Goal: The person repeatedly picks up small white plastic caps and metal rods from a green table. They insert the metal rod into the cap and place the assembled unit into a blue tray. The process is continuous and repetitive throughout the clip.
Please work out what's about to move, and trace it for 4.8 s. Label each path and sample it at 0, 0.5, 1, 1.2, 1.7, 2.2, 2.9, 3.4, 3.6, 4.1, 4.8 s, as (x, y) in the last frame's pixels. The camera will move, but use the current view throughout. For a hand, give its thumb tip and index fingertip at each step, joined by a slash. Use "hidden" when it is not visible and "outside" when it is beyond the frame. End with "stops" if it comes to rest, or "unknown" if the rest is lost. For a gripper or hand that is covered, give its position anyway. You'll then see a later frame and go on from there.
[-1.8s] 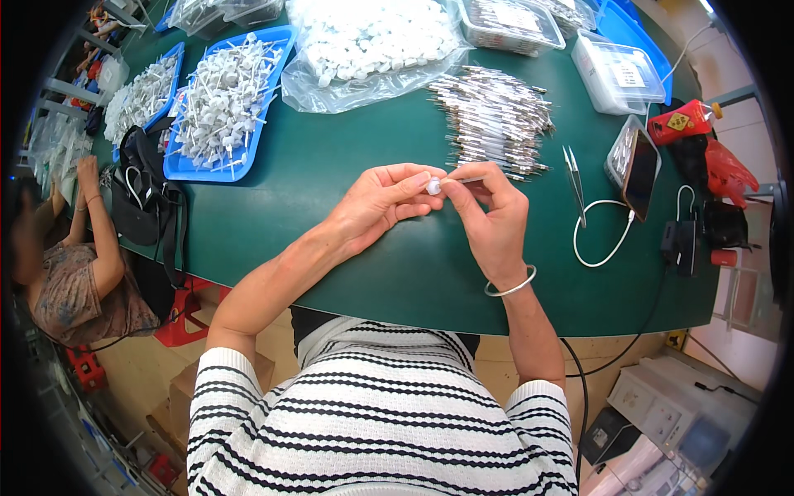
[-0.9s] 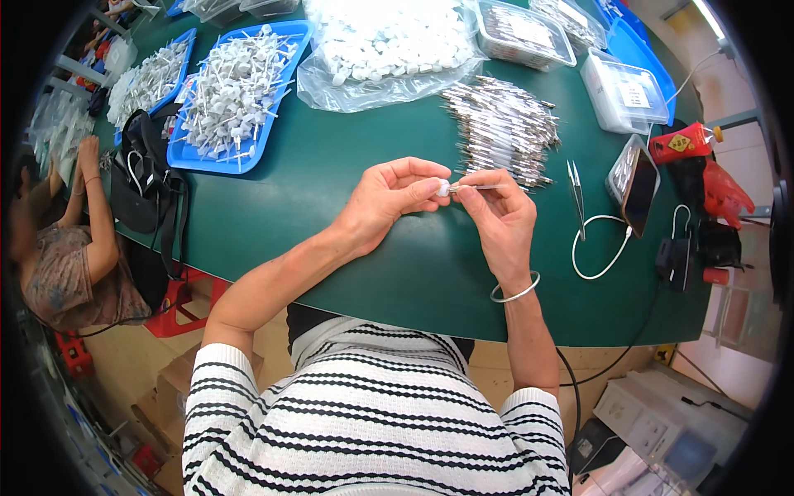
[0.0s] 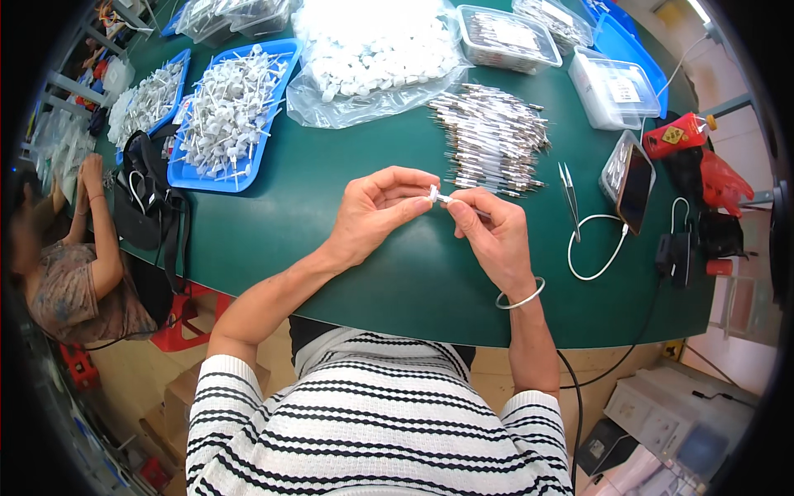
small white plastic cap: (434, 195) (434, 200) (435, 198) (438, 203) (442, 198) (436, 203) (437, 203) (432, 205) (433, 206) (435, 204) (319, 130)
left hand: (424, 201)/(432, 180) (424, 205)/(429, 191) (427, 205)/(429, 187) (427, 212)/(430, 195) (434, 221)/(432, 181) (427, 196)/(429, 194) (420, 200)/(417, 204) (419, 200)/(418, 202) (421, 202)/(420, 202) (421, 192)/(426, 200) (308, 122)/(309, 125)
right hand: (452, 205)/(449, 207) (450, 207)/(441, 211) (444, 209)/(443, 209) (442, 213)/(441, 216) (445, 209)/(449, 201) (439, 213)/(445, 202) (439, 214)/(446, 206) (434, 215)/(442, 208) (436, 218)/(441, 211) (441, 217)/(446, 208) (511, 200)/(511, 188)

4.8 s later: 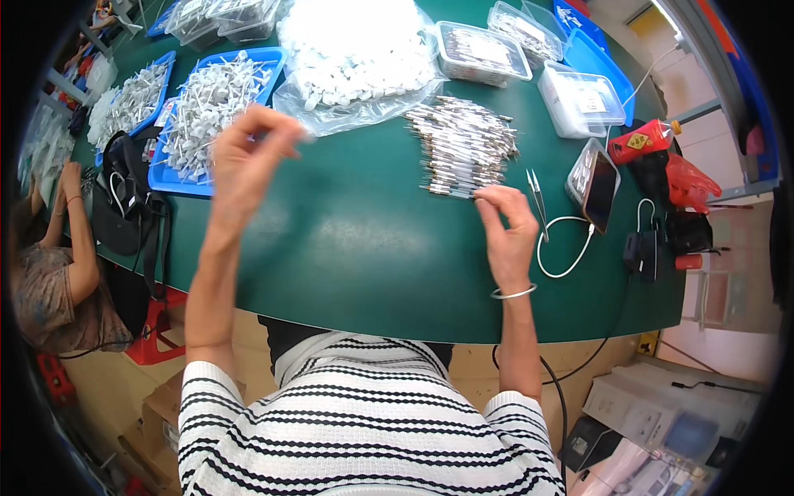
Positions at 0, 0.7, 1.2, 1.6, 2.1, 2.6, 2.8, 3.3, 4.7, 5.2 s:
small white plastic cap: hidden hidden (338, 119) (418, 195) (410, 190) (410, 192) (412, 194) (419, 200) (410, 198) (410, 198)
thin metal rod: hidden (501, 199) (484, 176) (442, 182) (454, 188) (456, 190) (457, 188) (450, 190) (450, 196) (447, 198)
left hand: (295, 128)/(296, 131) (326, 101)/(326, 98) (336, 121)/(335, 117) (412, 198)/(423, 185) (401, 188)/(414, 183) (404, 195)/(408, 186) (406, 196)/(412, 187) (418, 202)/(420, 200) (403, 192)/(413, 189) (402, 190)/(412, 190)
right hand: (482, 204)/(482, 193) (508, 208)/(512, 205) (487, 182)/(483, 169) (448, 189)/(442, 178) (446, 195)/(450, 181) (447, 196)/(450, 184) (448, 194)/(452, 186) (440, 195)/(446, 190) (437, 201)/(445, 193) (434, 202)/(440, 195)

